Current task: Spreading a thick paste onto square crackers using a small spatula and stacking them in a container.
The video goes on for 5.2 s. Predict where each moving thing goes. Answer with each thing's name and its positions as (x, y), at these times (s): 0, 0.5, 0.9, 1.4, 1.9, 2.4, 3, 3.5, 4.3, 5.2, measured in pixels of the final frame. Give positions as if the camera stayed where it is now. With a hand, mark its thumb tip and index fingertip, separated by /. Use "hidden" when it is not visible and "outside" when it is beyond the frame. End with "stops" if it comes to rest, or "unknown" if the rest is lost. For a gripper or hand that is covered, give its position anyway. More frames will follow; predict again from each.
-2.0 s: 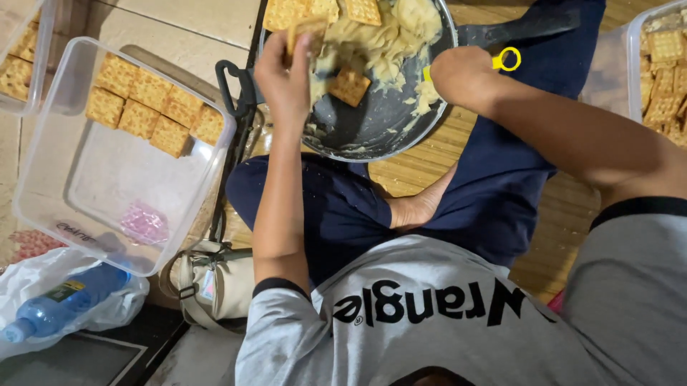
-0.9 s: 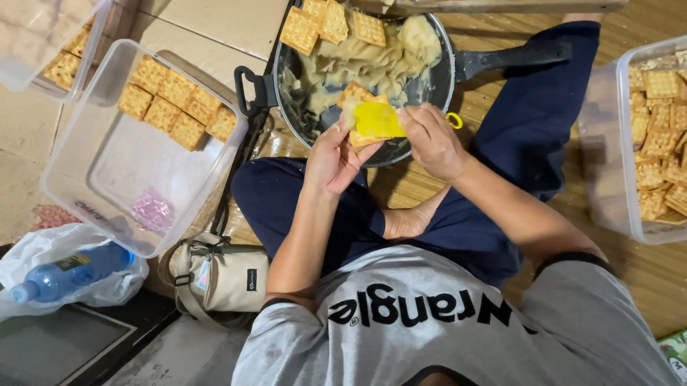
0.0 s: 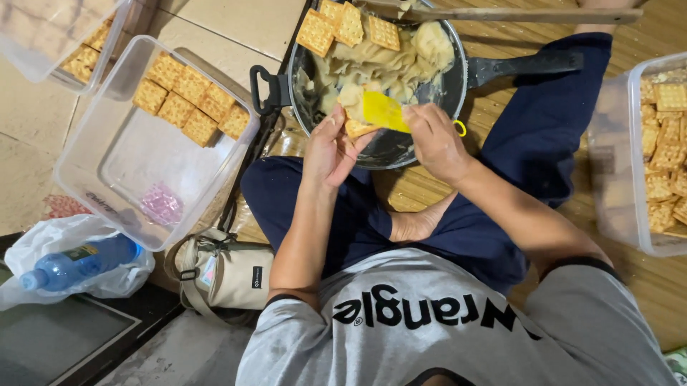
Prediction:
small yellow spatula: (408, 117) (414, 103) (380, 107) (351, 109) (374, 80) (347, 84) (346, 107) (360, 121) (375, 109) (420, 102)
pale square cracker: (360, 114) (273, 104) (265, 119) (245, 107) (246, 107) (251, 106) (252, 106) (244, 107) (340, 101) (325, 92)
left hand: (338, 113)/(351, 104) (244, 116)/(256, 102) (243, 130)/(249, 116) (231, 122)/(234, 112) (232, 122)/(236, 109) (234, 118)/(239, 107) (236, 119)/(240, 108) (228, 122)/(234, 114) (318, 109)/(331, 97) (302, 98)/(310, 78)
right hand: (404, 123)/(401, 111) (405, 100)/(415, 104) (365, 103)/(378, 105) (349, 108)/(359, 104) (347, 68)/(356, 80) (339, 81)/(350, 88) (335, 92)/(339, 103) (341, 107)/(349, 116) (379, 117)/(375, 100) (423, 116)/(429, 103)

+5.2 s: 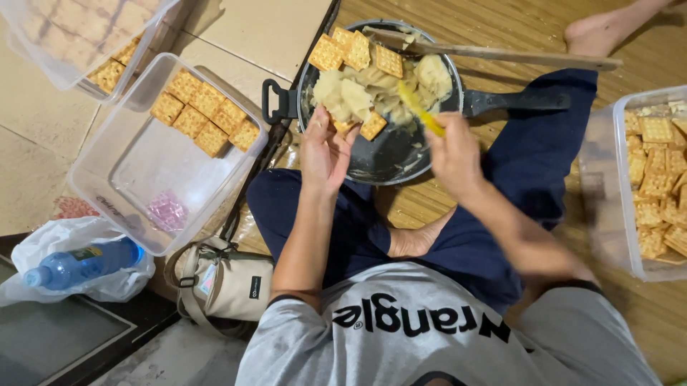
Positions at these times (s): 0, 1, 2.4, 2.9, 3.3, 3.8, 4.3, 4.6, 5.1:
small yellow spatula: (427, 118) (416, 104) (384, 141) stops
pale square cracker: (342, 108) (363, 139) (332, 123) (351, 121) (356, 125) (359, 128) (365, 128) (369, 125) (373, 127)
golden square cracker: (371, 124) (371, 124) (380, 115) (366, 126) (360, 140) (361, 149) (366, 144) (369, 140) (374, 139)
left hand: (322, 112)/(329, 96) (343, 140)/(352, 128) (305, 125)/(317, 117) (351, 138)/(343, 116) (364, 144)/(351, 122) (367, 166)/(348, 129) (372, 156)/(355, 130) (377, 153)/(360, 127) (381, 148)/(365, 128)
right hand: (430, 130)/(436, 119) (419, 112)/(415, 106) (387, 111)/(393, 104) (377, 129)/(387, 120) (368, 158)/(369, 117) (369, 166)/(374, 124) (372, 161)/(379, 131) (374, 160)/(379, 127) (380, 156)/(388, 132)

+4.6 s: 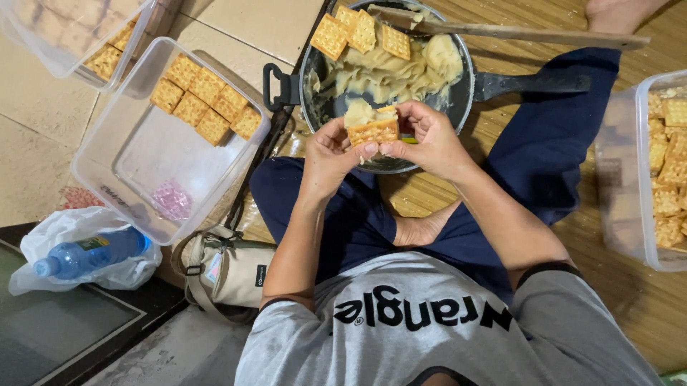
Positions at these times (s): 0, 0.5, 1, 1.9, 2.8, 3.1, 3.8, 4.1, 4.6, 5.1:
small yellow spatula: (406, 139) (406, 139) (391, 142) (378, 144) (435, 115) (420, 131) (424, 133) (431, 131) (439, 127) (430, 129)
pale square cracker: (372, 117) (377, 119) (379, 114) (342, 114) (351, 108) (361, 106) (367, 122) (371, 125) stops
golden square cracker: (372, 132) (379, 131) (380, 126) (347, 115) (357, 113) (366, 111) (372, 129) (376, 132) (383, 131) (377, 131)
left hand: (382, 148)/(363, 118) (386, 142)/(369, 119) (387, 138)/(370, 114) (348, 110)/(341, 111) (358, 116)/(345, 95) (367, 117)/(357, 98) (381, 125)/(371, 103) (386, 129)/(374, 109) stops
right hand: (378, 155)/(384, 118) (385, 151)/(394, 124) (387, 144)/(394, 119) (386, 151)/(394, 146) (433, 118)/(431, 121) (407, 132)/(415, 130) (409, 132)/(421, 134) (416, 131)/(429, 135) (427, 125)/(437, 130) (416, 131)/(427, 134)

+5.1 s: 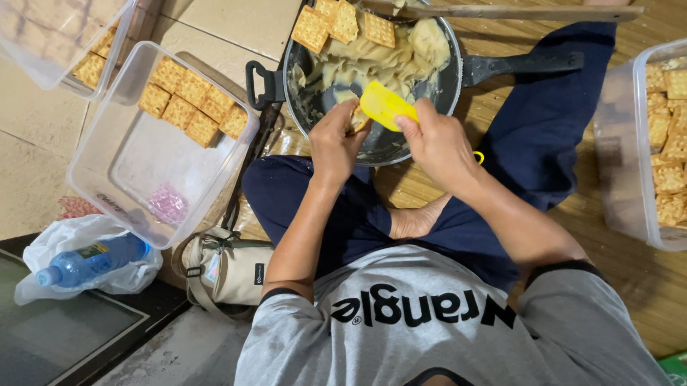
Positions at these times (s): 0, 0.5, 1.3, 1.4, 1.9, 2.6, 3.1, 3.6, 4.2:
small yellow spatula: (410, 119) (419, 110) (424, 105) (425, 105) (422, 105) (415, 119) (443, 109) (484, 123) (423, 130)
pale square cracker: (356, 117) (361, 108) (364, 103) (364, 102) (357, 104) (357, 113) (366, 113) (369, 115) (367, 127)
golden square cracker: (363, 122) (369, 115) (372, 110) (372, 110) (363, 111) (363, 120) (370, 121) (374, 123) (372, 133)
left hand: (373, 120)/(358, 102) (375, 115)/(361, 99) (379, 106)/(366, 90) (379, 105)/(362, 92) (374, 112)/(358, 94) (377, 119)/(363, 104) (383, 123)/(367, 106) (391, 128)/(372, 112) (386, 131)/(374, 110)
right hand: (400, 121)/(414, 122) (409, 107)/(421, 111) (414, 102)/(426, 105) (415, 102)/(424, 109) (411, 102)/(422, 107) (403, 118)/(416, 120) (432, 106)/(446, 109) (478, 121)/(488, 123) (412, 126)/(426, 128)

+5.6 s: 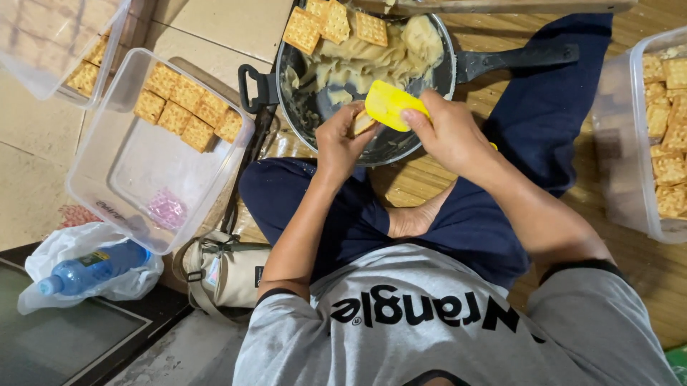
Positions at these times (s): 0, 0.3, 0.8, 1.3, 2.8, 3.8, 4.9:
small yellow spatula: (419, 118) (422, 121) (459, 100) (458, 111) (441, 117) (433, 122) (484, 112)
pale square cracker: (361, 120) (362, 120) (372, 113) (371, 113) (375, 117) (377, 121) (375, 114)
golden square cracker: (366, 127) (368, 127) (378, 122) (377, 120) (380, 125) (384, 128) (381, 122)
left hand: (381, 126)/(369, 108) (384, 124)/(371, 107) (389, 120)/(374, 103) (388, 120)/(373, 107) (393, 129)/(376, 108) (396, 130)/(381, 111) (388, 122)/(372, 103)
right hand: (407, 114)/(421, 117) (412, 116)/(426, 121) (452, 94)/(463, 100) (447, 107)/(459, 111) (431, 113)/(445, 115) (423, 118)/(440, 121) (473, 105)/(481, 106)

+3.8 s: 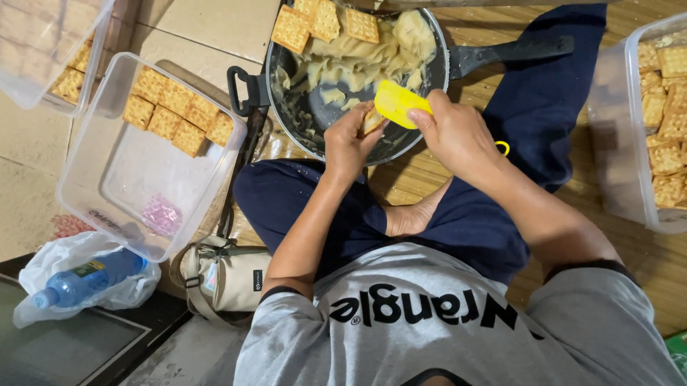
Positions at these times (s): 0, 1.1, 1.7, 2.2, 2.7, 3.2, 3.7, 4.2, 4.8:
small yellow spatula: (425, 117) (478, 104) (429, 115) (435, 109) (426, 114) (423, 116) (428, 114) (467, 110) (421, 118)
pale square cracker: (369, 118) (366, 111) (370, 116) (372, 115) (367, 112) (365, 116) (369, 115) (360, 107) (361, 118)
golden square cracker: (376, 124) (372, 118) (377, 124) (378, 123) (374, 119) (371, 124) (374, 122) (363, 118) (366, 125)
left hand: (388, 126)/(373, 107) (380, 118)/(363, 99) (385, 125)/(371, 105) (385, 123)/(371, 105) (384, 125)/(362, 97) (381, 123)/(366, 102) (385, 120)/(370, 102) (375, 122)/(348, 99) (381, 122)/(366, 102)
right hand: (415, 113)/(433, 115) (467, 98)/(475, 98) (421, 110)/(435, 110) (424, 104)/(438, 107) (415, 108)/(431, 113) (416, 110)/(428, 112) (421, 111)/(434, 113) (454, 105)/(467, 110) (411, 117)/(427, 115)

